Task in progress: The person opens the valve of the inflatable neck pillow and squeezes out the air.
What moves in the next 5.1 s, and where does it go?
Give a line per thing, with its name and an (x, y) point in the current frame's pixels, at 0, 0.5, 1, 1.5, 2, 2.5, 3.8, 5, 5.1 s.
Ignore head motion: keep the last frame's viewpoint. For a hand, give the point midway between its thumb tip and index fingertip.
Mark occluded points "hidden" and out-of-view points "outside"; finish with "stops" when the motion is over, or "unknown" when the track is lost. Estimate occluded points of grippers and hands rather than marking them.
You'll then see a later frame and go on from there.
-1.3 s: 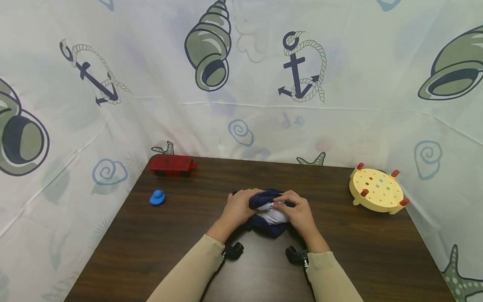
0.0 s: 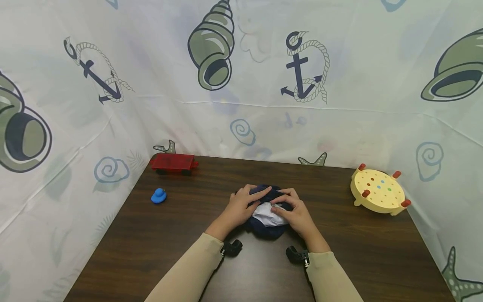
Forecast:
left hand: (260, 195) (265, 207) (265, 211) (265, 204) (262, 204) (261, 206) (258, 206) stops

